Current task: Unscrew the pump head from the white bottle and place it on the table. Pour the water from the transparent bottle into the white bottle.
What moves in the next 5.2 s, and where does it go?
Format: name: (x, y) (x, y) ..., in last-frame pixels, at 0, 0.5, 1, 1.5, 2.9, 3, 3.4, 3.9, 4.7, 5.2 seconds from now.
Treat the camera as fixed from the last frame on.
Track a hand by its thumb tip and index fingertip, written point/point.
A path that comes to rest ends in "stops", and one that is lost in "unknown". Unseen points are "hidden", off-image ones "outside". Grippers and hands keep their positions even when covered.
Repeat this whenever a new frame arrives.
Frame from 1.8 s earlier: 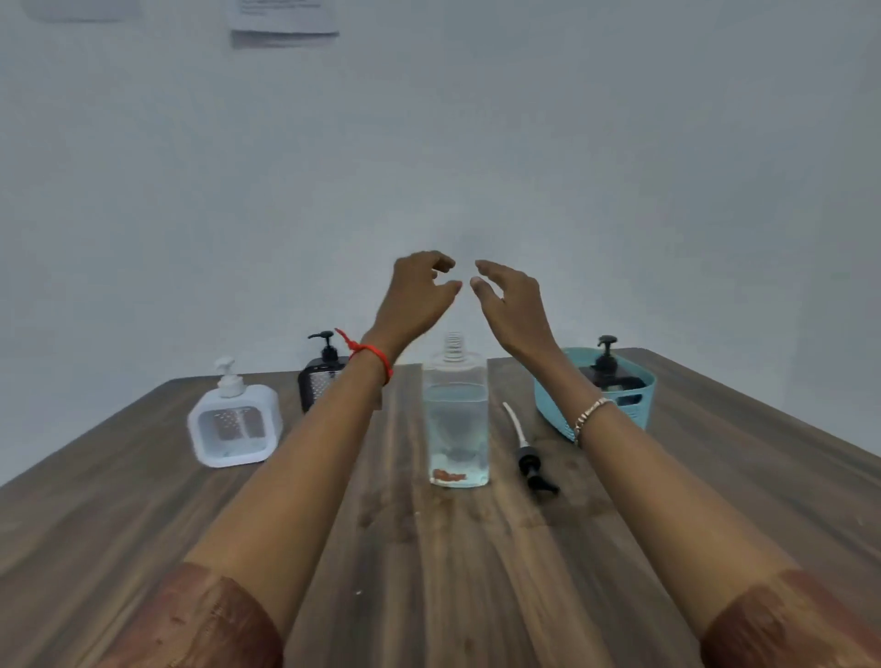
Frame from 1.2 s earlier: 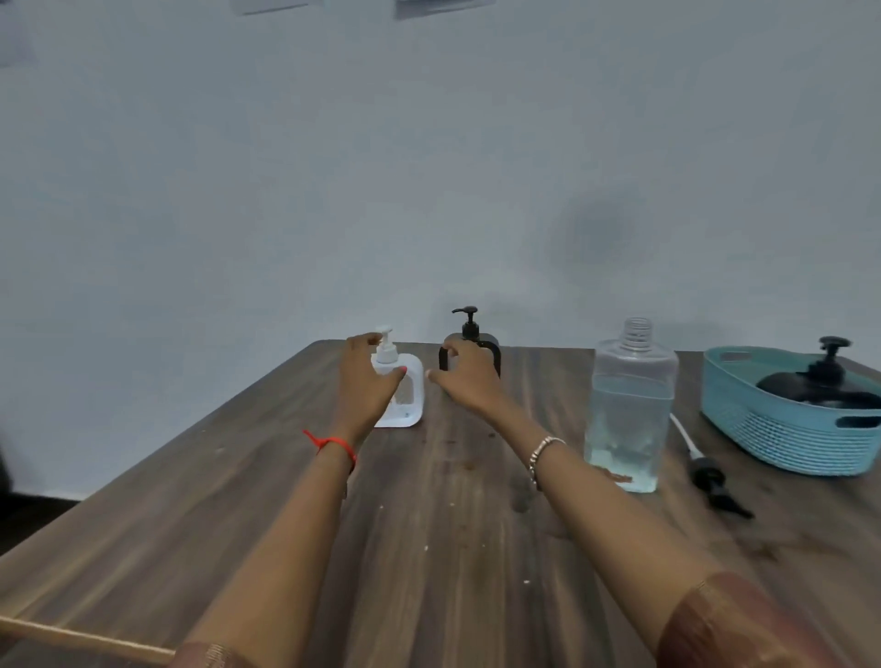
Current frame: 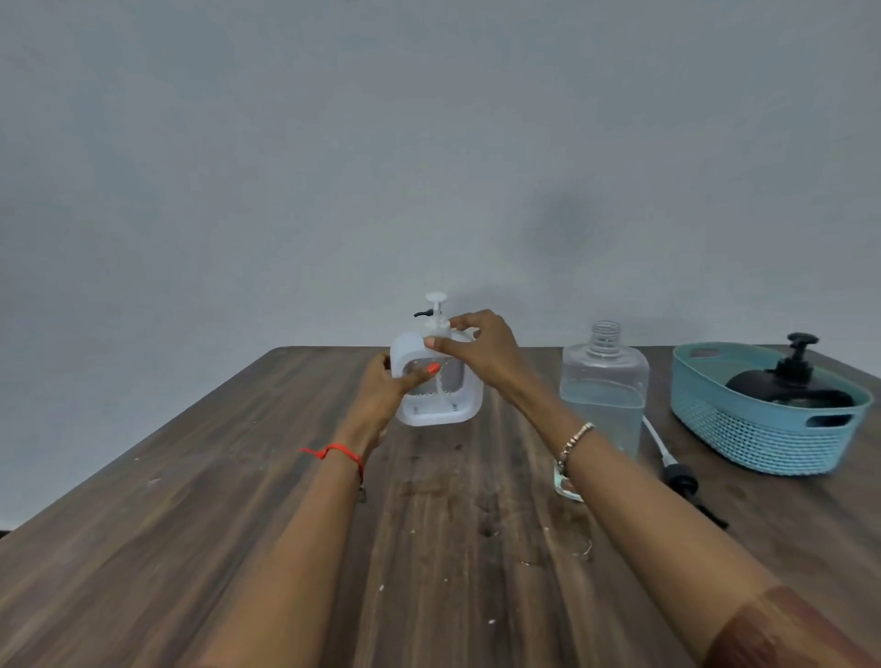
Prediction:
white square dispenser bottle: (438, 381) (447, 400) (434, 384) (435, 388) (429, 399) (419, 404) (372, 408) (414, 394) (489, 395) (490, 402)
white pump head: (438, 314) (443, 325) (446, 315) (446, 314) (443, 298) (458, 273) (467, 437) (469, 493) stops
tall transparent bottle: (603, 404) (603, 404) (603, 404) (603, 404) (603, 404) (603, 404) (603, 404) (603, 404) (599, 423) (596, 381)
left hand: (436, 369)/(423, 358) (432, 392)/(433, 365) (429, 373)/(415, 347) (431, 377)/(415, 350) (422, 389)/(410, 365) (413, 391)/(400, 372) (374, 388)/(351, 380) (412, 376)/(389, 368) (480, 383)/(467, 366) (488, 394)/(467, 363)
right hand: (424, 336)/(443, 323) (432, 352)/(439, 347) (424, 332)/(440, 327) (416, 336)/(443, 311) (425, 310)/(436, 318) (440, 281)/(445, 282) (470, 440)/(468, 429) (502, 435)/(478, 424) (572, 414)/(589, 379) (557, 390)/(584, 330)

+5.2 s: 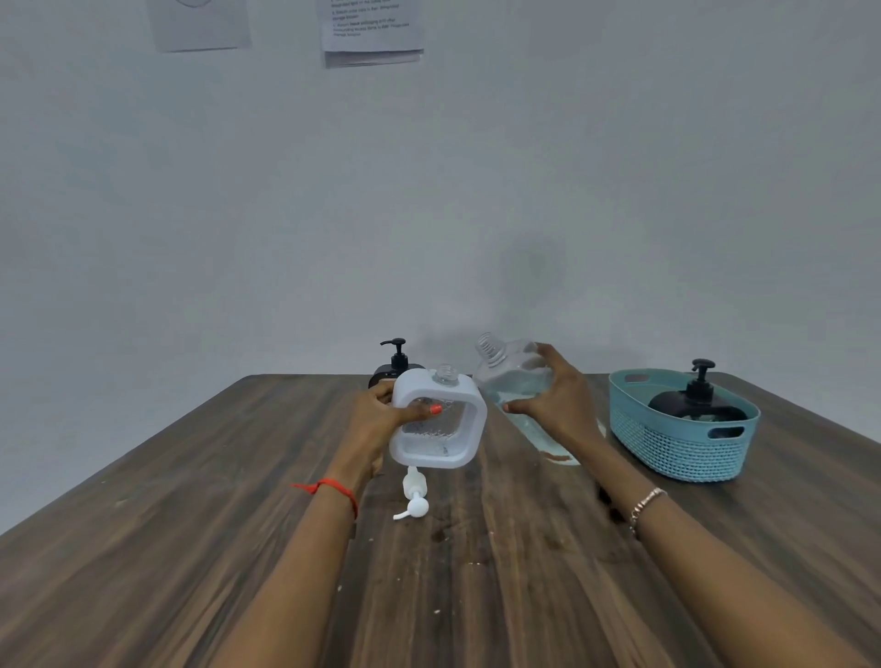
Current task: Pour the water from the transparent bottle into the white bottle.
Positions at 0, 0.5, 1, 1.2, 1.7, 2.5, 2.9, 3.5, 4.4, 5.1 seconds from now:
white square dispenser bottle: (439, 417) (438, 413) (429, 401) (432, 400) (438, 404) (442, 409) (446, 415) (452, 420) (455, 424) (457, 428)
tall transparent bottle: (531, 399) (539, 382) (537, 376) (538, 375) (546, 371) (550, 368) (555, 371) (562, 372) stops
left hand: (438, 411)/(421, 385) (442, 409)/(418, 381) (440, 396)/(409, 371) (443, 397)/(411, 370) (451, 398)/(415, 371) (454, 403)/(419, 375) (459, 405)/(424, 382) (462, 408)/(429, 385) (465, 412)/(434, 390) (466, 414)/(434, 393)
right hand: (499, 407)/(521, 355) (511, 396)/(514, 335) (511, 392)/(507, 331) (514, 391)/(508, 330) (521, 386)/(511, 326) (526, 390)/(509, 326) (532, 392)/(511, 331) (539, 393)/(516, 333) stops

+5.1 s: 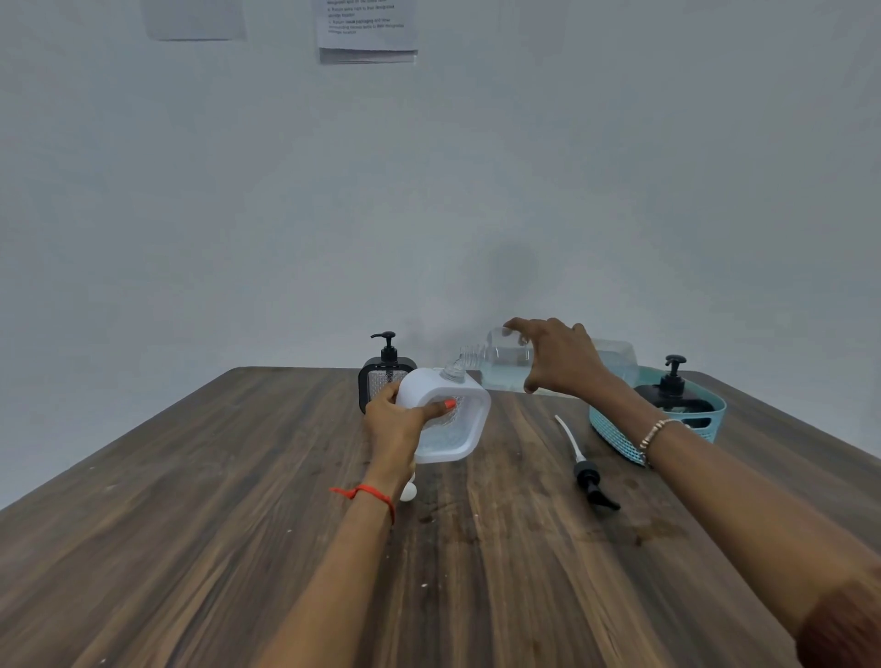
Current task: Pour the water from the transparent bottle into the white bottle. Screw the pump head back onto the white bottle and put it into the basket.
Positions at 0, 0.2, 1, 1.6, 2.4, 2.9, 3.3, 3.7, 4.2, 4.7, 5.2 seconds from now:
white square dispenser bottle: (446, 415) (446, 415) (445, 417) (445, 420) (447, 422) (431, 408) (417, 407) (407, 401) (369, 410) (377, 398) (393, 392)
white pump head: (410, 489) (410, 489) (410, 489) (410, 489) (410, 489) (410, 489) (410, 489) (410, 489) (401, 470) (431, 327) (467, 281)
tall transparent bottle: (549, 364) (550, 362) (548, 362) (548, 365) (533, 379) (522, 402) (515, 414) stops
left hand: (454, 401)/(424, 381) (453, 402)/(422, 382) (451, 404)/(421, 386) (452, 407)/(421, 388) (453, 408)/(428, 391) (430, 398)/(412, 384) (415, 396)/(400, 381) (406, 391)/(390, 376) (370, 396)/(349, 383) (375, 386)/(358, 371) (391, 380)/(374, 369)
right hand: (527, 387)/(506, 328) (527, 387)/(505, 328) (526, 387)/(503, 330) (526, 389)/(503, 332) (505, 397)/(503, 339) (502, 398)/(518, 360) (499, 416)/(513, 388) (506, 361)/(557, 320) (389, 467)/(418, 466) (448, 343)/(449, 326) (480, 300)/(463, 279)

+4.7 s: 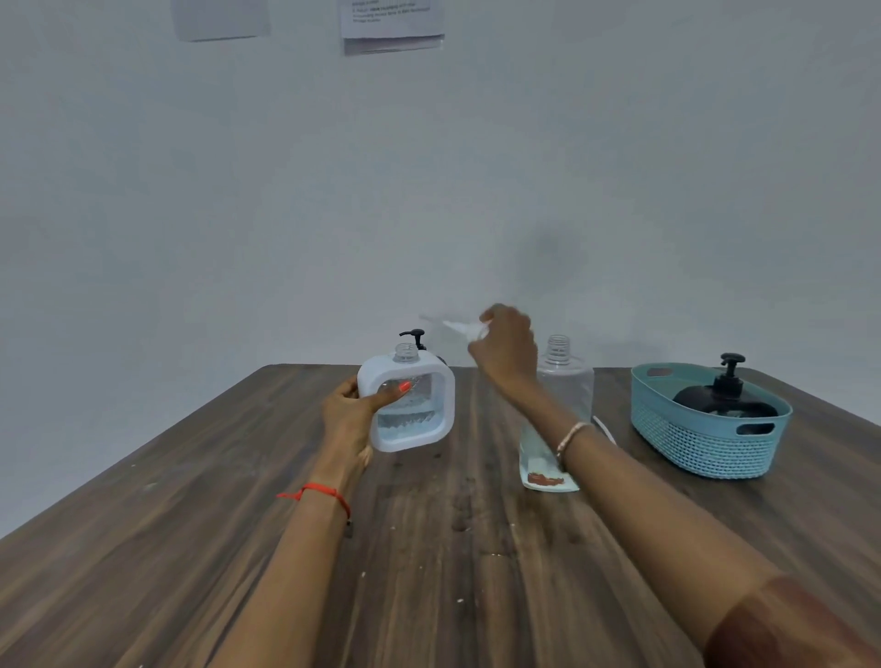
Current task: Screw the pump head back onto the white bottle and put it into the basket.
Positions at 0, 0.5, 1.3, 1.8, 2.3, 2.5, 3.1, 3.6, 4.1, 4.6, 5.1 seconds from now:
white square dispenser bottle: (407, 401) (425, 394) (457, 412) (454, 410) (462, 414) (461, 409) (460, 407) (456, 406) (455, 410) (450, 404) (448, 406)
white pump head: (469, 331) (508, 282) (459, 341) (457, 342) (464, 347) (464, 343) (466, 336) (464, 336) (471, 336) (457, 335) (451, 334)
left hand: (406, 389)/(388, 372) (422, 382)/(405, 370) (450, 400)/(435, 375) (449, 400)/(436, 376) (457, 404)/(443, 382) (454, 398)/(440, 376) (454, 396)/(442, 376) (449, 397)/(439, 374) (460, 399)/(440, 377) (448, 393)/(434, 371) (446, 393)/(432, 373)
right hand: (482, 343)/(482, 324) (516, 297)/(497, 275) (449, 351)/(436, 306) (454, 360)/(446, 335) (453, 347)/(487, 363) (460, 363)/(450, 338) (440, 352)/(452, 342) (441, 359)/(443, 345) (442, 350)/(454, 358) (442, 349)/(437, 336) (434, 348)/(441, 330)

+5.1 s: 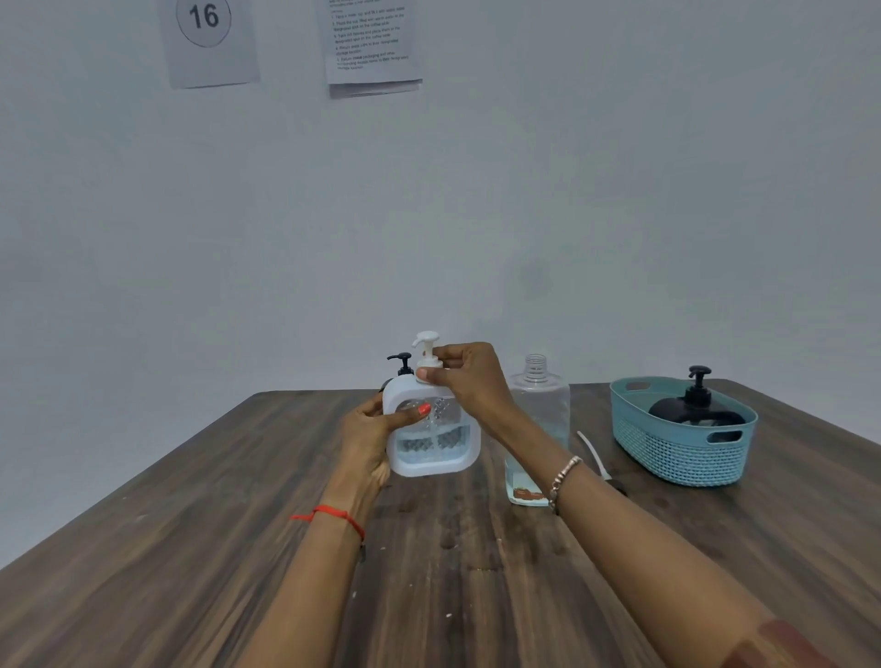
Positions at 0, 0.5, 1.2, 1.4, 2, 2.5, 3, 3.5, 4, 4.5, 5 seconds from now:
white square dispenser bottle: (432, 426) (429, 411) (570, 294) (637, 295) (672, 336) (657, 390) (653, 397) stops
white pump head: (427, 358) (426, 349) (582, 228) (651, 233) (676, 289) (673, 357) (673, 371) (679, 377) stops
left hand: (430, 413)/(416, 394) (425, 395)/(412, 379) (555, 275)/(547, 260) (624, 278)/(605, 261) (661, 329)/(636, 306) (657, 391)/(635, 375) (663, 397)/(641, 388) (650, 392)/(649, 407) (643, 394)/(628, 386) (626, 305)/(624, 304) (427, 330)/(435, 337)
right hand: (417, 371)/(424, 354) (442, 393)/(447, 360) (594, 278)/(600, 258) (662, 283)/(665, 263) (694, 325)/(696, 302) (702, 394)/(679, 370) (708, 397)/(692, 397) (707, 390)/(725, 390) (707, 393)/(686, 392) (640, 288)/(635, 280) (447, 319)/(445, 309)

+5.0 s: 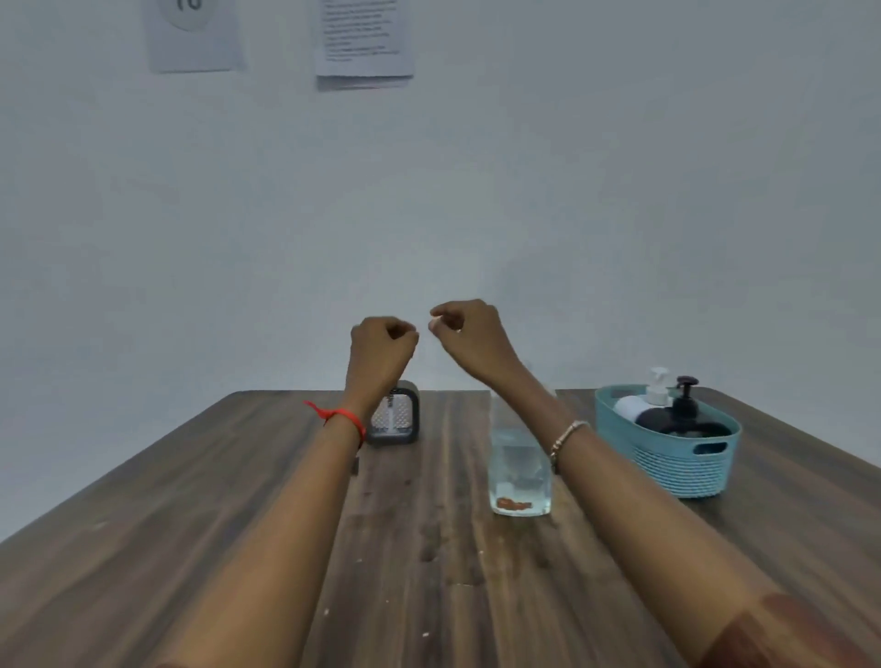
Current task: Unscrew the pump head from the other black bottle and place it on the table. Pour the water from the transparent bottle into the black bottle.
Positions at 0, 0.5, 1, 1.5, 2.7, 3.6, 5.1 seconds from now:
black square dispenser bottle: (392, 413) (391, 411) (392, 418) (394, 428) (398, 436) (390, 442) (378, 422)
black pump head: (388, 372) (387, 371) (390, 373) (391, 374) (402, 372) (402, 365) (370, 491)
left hand: (411, 334)/(419, 341) (381, 403)/(365, 398) (391, 402)/(379, 395) (391, 415)/(380, 401) (393, 427)/(385, 398) (384, 435)/(373, 407) (388, 408)/(360, 392)
right hand: (432, 322)/(430, 312) (409, 405)/(417, 385) (384, 387)/(406, 365) (373, 374)/(387, 386) (391, 392)/(409, 366) (394, 373)/(401, 354) (504, 404)/(491, 374)

